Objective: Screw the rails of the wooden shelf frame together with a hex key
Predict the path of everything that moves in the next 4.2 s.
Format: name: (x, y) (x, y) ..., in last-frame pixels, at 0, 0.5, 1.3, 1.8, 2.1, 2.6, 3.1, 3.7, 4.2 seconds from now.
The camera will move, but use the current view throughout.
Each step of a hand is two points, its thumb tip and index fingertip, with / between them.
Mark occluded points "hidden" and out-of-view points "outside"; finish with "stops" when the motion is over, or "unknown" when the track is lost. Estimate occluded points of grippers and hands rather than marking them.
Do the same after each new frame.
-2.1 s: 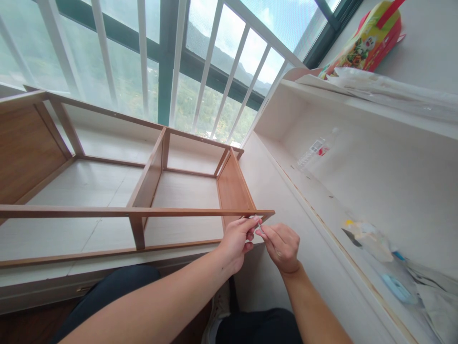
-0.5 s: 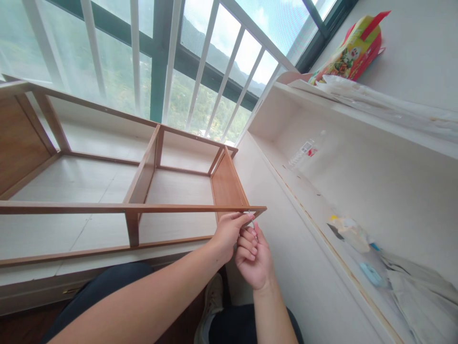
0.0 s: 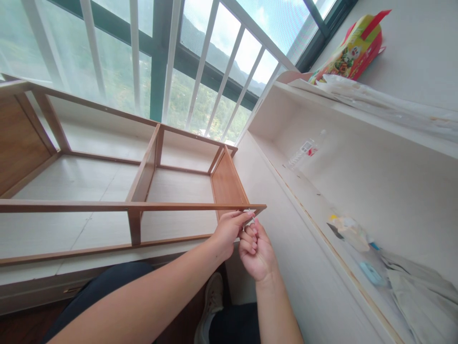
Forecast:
wooden shelf frame: (144, 178) (144, 178) (144, 178) (144, 178) (144, 178) (144, 178) (144, 178) (144, 178) (138, 195)
small metal hex key: (250, 222) (252, 218) (253, 215) (252, 218) (251, 217) (252, 219) (248, 244) hidden hidden
left hand: (257, 213)/(254, 221) (256, 212)/(254, 218) (255, 211)/(253, 218) (255, 214)/(255, 222) (256, 213)/(256, 226) (258, 219)/(256, 233) (250, 244)/(251, 245) (140, 254)/(135, 257) (131, 259)/(122, 254)
right hand: (254, 218)/(256, 233) (251, 218)/(255, 232) (255, 216)/(255, 234) (252, 218)/(257, 229) (254, 217)/(256, 230) (254, 224)/(254, 237) (247, 246)/(238, 252) (216, 236)/(221, 235) (219, 232)/(221, 238)

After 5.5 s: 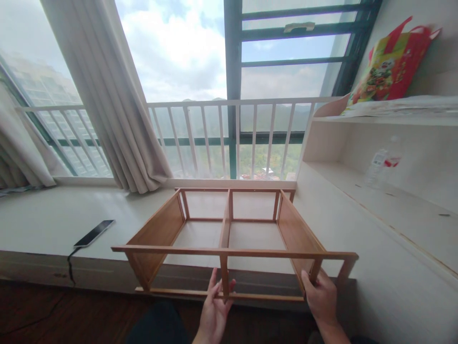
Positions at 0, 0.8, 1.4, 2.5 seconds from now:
wooden shelf frame: (226, 232) (210, 210) (227, 148) (237, 175)
left hand: (220, 284)/(217, 268) (194, 234)/(196, 228) (252, 131)/(256, 134) (282, 162)/(273, 165)
right hand: (302, 270)/(304, 278) (297, 223)/(302, 235) (270, 229)/(272, 238) (244, 242)/(239, 244)

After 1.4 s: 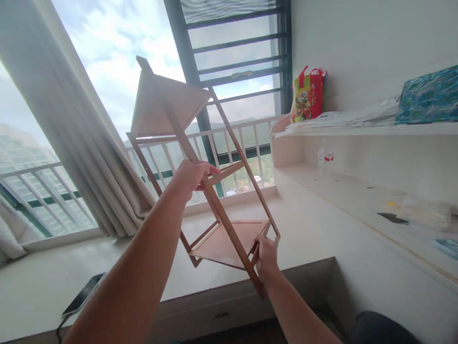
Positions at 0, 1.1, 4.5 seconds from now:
wooden shelf frame: (204, 180) (217, 197) (237, 230)
left hand: (214, 171)/(217, 171) (247, 181)/(241, 184) (256, 228)/(253, 231)
right hand: (254, 235)/(256, 242) (238, 254)/(235, 256) (250, 321)/(247, 318)

